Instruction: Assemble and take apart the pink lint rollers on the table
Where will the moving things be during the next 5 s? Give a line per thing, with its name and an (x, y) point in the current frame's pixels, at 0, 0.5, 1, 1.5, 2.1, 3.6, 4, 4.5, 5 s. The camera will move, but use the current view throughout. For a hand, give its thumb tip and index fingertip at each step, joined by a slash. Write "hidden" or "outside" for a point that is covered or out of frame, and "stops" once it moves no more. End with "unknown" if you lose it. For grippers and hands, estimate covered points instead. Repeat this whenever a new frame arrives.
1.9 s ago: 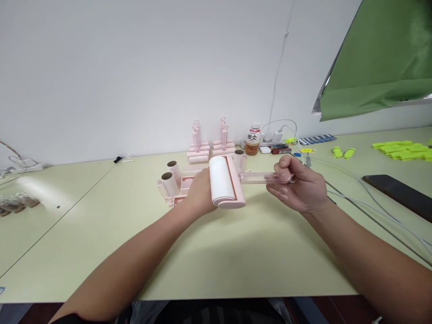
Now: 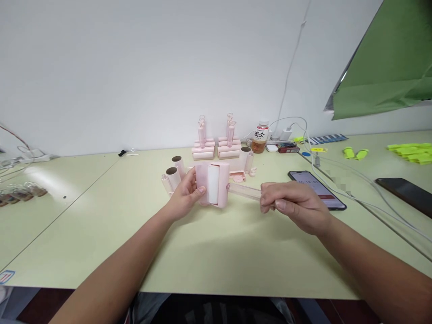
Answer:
pink lint roller with clear handle: (225, 187) (224, 188) (223, 191) (223, 173) (221, 169) (172, 135) (176, 141) stops
translucent pink roller cover: (202, 184) (202, 185) (211, 189) (211, 167) (209, 171) hidden hidden hidden hidden
left hand: (209, 186)/(209, 170) (207, 187)/(207, 168) (215, 192)/(218, 177) (236, 200)/(238, 180) (241, 183)/(242, 184) (176, 120)/(169, 124) (178, 130)/(173, 135) (180, 130)/(173, 134) (181, 143)/(172, 141)
right hand: (276, 203)/(262, 206) (276, 205)/(261, 206) (269, 197)/(258, 198) (269, 193)/(255, 194) (279, 174)/(263, 169) (263, 191)/(252, 190) (258, 193)/(249, 193) (256, 194)/(247, 195) (252, 197)/(245, 201)

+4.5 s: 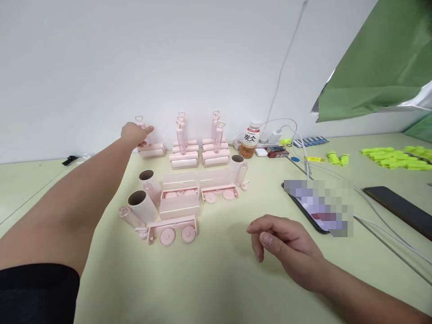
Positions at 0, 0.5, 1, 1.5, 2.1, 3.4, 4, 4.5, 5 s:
white lint paper roll: (143, 207) (143, 207) (145, 207) (129, 187) (262, 234) (244, 248) (237, 265) (242, 277) (252, 278)
round pink end cap: (188, 234) (188, 234) (188, 234) (188, 234) hidden (201, 254) (223, 280) (228, 277) (239, 266)
left hand: (154, 130)/(145, 135) (153, 149)/(142, 147) (148, 200)/(133, 190) (139, 179)/(121, 173) (207, 262)/(194, 237) (212, 262)/(212, 234) (229, 292)/(208, 274) (236, 304)/(224, 274) (228, 308)/(239, 275)
right hand: (260, 235)/(248, 235) (257, 242)/(246, 244) (252, 252)/(241, 248) (250, 247)/(240, 242) (254, 257)/(242, 225) (235, 279)/(234, 254) (234, 308)/(226, 276) (238, 322)/(230, 287) (239, 302)/(236, 269)

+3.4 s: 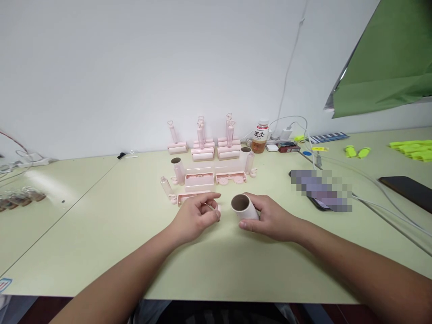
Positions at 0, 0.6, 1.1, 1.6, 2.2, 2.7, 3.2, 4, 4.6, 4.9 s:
white lint paper roll: (246, 209) (240, 222) (242, 224) (250, 226) (248, 225) (249, 219) (244, 200) (237, 206) (239, 207) (242, 225)
round pink end cap: (213, 209) (226, 213) (230, 217) (238, 211) (237, 210) (241, 199) hidden hidden hidden hidden
round pink end cap: (189, 206) (189, 206) (189, 206) (189, 206) (200, 206) (212, 206) (211, 201) (214, 199) (220, 193) (219, 215)
left hand: (221, 214)/(222, 200) (229, 219)/(217, 215) (234, 231)/(228, 217) (230, 236)/(237, 212) (192, 212)/(189, 219) (215, 210)/(209, 219) (212, 194)/(204, 199) (216, 200)/(204, 205) (224, 217)/(214, 190) (224, 225)/(227, 200)
right hand: (237, 224)/(238, 214) (236, 243)/(231, 228) (236, 247)/(234, 233) (237, 231)/(239, 223) (236, 229)/(238, 220) (237, 214)/(241, 211) (247, 190)/(246, 185) (241, 208)/(246, 202) (243, 207)/(244, 201) (243, 221)/(226, 194)

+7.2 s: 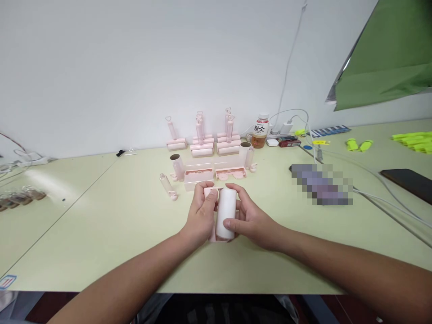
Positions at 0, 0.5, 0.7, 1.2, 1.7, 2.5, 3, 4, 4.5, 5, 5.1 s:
white lint paper roll: (226, 213) (235, 209) (235, 210) (235, 215) (236, 220) (235, 216) (235, 216) (242, 188) (235, 187) stops
pink roller housing: (213, 215) (228, 224) (228, 226) (229, 230) (228, 230) (214, 215) (215, 212) (238, 197) (229, 194) stops
clear pink roller handle: (166, 183) (166, 183) (166, 183) (166, 183) (166, 183) (166, 183) (166, 183) (163, 181) (230, 200) (241, 201) (241, 200)
left hand: (214, 188)/(214, 187) (220, 202)/(228, 190) (217, 206)/(231, 197) (211, 212)/(225, 210) (214, 218)/(223, 212) (238, 224)/(226, 210) (238, 224)/(225, 209) (170, 178)/(163, 181) (213, 194)/(209, 194) (180, 197)/(175, 197) (180, 197)/(175, 201)
right hand: (224, 220)/(226, 187) (236, 220)/(231, 179) (233, 226)/(226, 183) (236, 233)/(220, 190) (243, 237)/(216, 196) (238, 238)/(218, 197) (236, 235)/(218, 196) (243, 194)/(240, 181) (240, 212)/(231, 187) (240, 208)/(235, 199) (240, 207)/(235, 199)

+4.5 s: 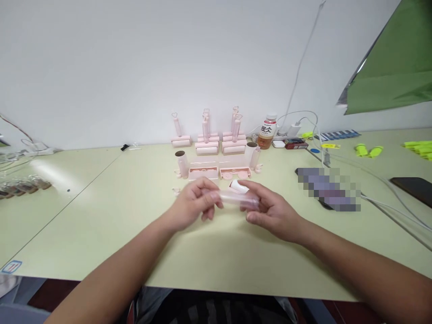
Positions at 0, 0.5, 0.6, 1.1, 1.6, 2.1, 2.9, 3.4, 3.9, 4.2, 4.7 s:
white lint paper roll: (238, 186) (238, 186) (238, 186) (238, 186) (238, 186) (238, 186) (238, 186) (238, 186) (238, 186) (248, 189) (252, 191)
pink roller housing: (232, 193) (232, 193) (232, 193) (232, 193) (232, 193) (232, 193) (232, 193) (232, 193) (232, 193) (246, 198) (248, 197)
clear pink roller handle: (236, 199) (247, 200) (247, 200) (247, 200) (257, 204) (243, 214) (241, 218) (241, 217) (230, 213) (226, 208) (224, 208)
pink handle cap with hanging loop: (176, 191) (181, 189) (185, 189) (213, 194) (215, 192) (225, 209) (229, 216) (228, 215) hidden hidden hidden
left hand: (219, 192)/(214, 192) (183, 194)/(179, 193) (184, 194)/(179, 198) (214, 192)/(213, 192) (216, 192)/(213, 192) (228, 210)/(222, 210) (230, 215)/(220, 225) (230, 216)/(218, 225) (231, 221)/(224, 209) (227, 216)/(224, 210) (224, 214)/(221, 210)
right hand: (245, 212)/(236, 187) (245, 208)/(239, 199) (246, 207)/(240, 199) (249, 208)/(240, 198) (251, 206)/(249, 207) (236, 222)/(231, 217) (235, 225)/(236, 224) (233, 226)/(237, 227) (236, 213)/(237, 218) (250, 185)/(247, 181) (252, 186)/(244, 179)

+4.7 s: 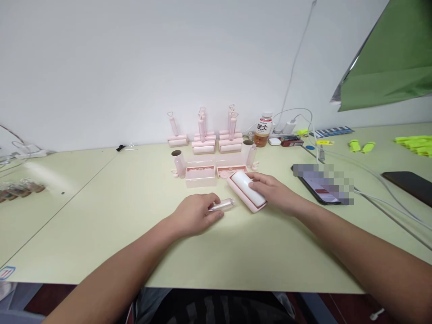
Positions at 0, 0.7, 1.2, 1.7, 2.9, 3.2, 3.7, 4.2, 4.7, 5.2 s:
white lint paper roll: (248, 189) (256, 189) (254, 195) (250, 199) (224, 184) (221, 188) (221, 190) (221, 192) (223, 190) (224, 189)
pink roller housing: (244, 195) (246, 196) (244, 199) (240, 204) (232, 194) stops
clear pink roller handle: (221, 206) (227, 203) (226, 204) (225, 207) (249, 204) (247, 210) (248, 211) (249, 212) (250, 216) (250, 217)
translucent pink roller cover: (200, 180) (200, 180) (200, 180) (200, 180) (202, 181) (208, 177) (212, 180) (214, 182) (220, 187) (221, 187)
left hand: (221, 212)/(218, 209) (224, 209)/(223, 207) (224, 212)/(224, 203) (224, 212)/(223, 206) (203, 190)/(202, 176) (204, 177)/(205, 172) (210, 186)/(212, 173) (211, 189)/(214, 174) (218, 195)/(220, 181) (219, 193)/(221, 176)
right hand: (248, 184)/(240, 177) (246, 184)/(237, 178) (242, 192)/(238, 180) (238, 197)/(239, 187) (239, 204)/(245, 205) (235, 208)/(239, 206) (234, 208)/(237, 206) (235, 209)/(240, 208) (234, 208)/(237, 206) (231, 205)/(237, 206)

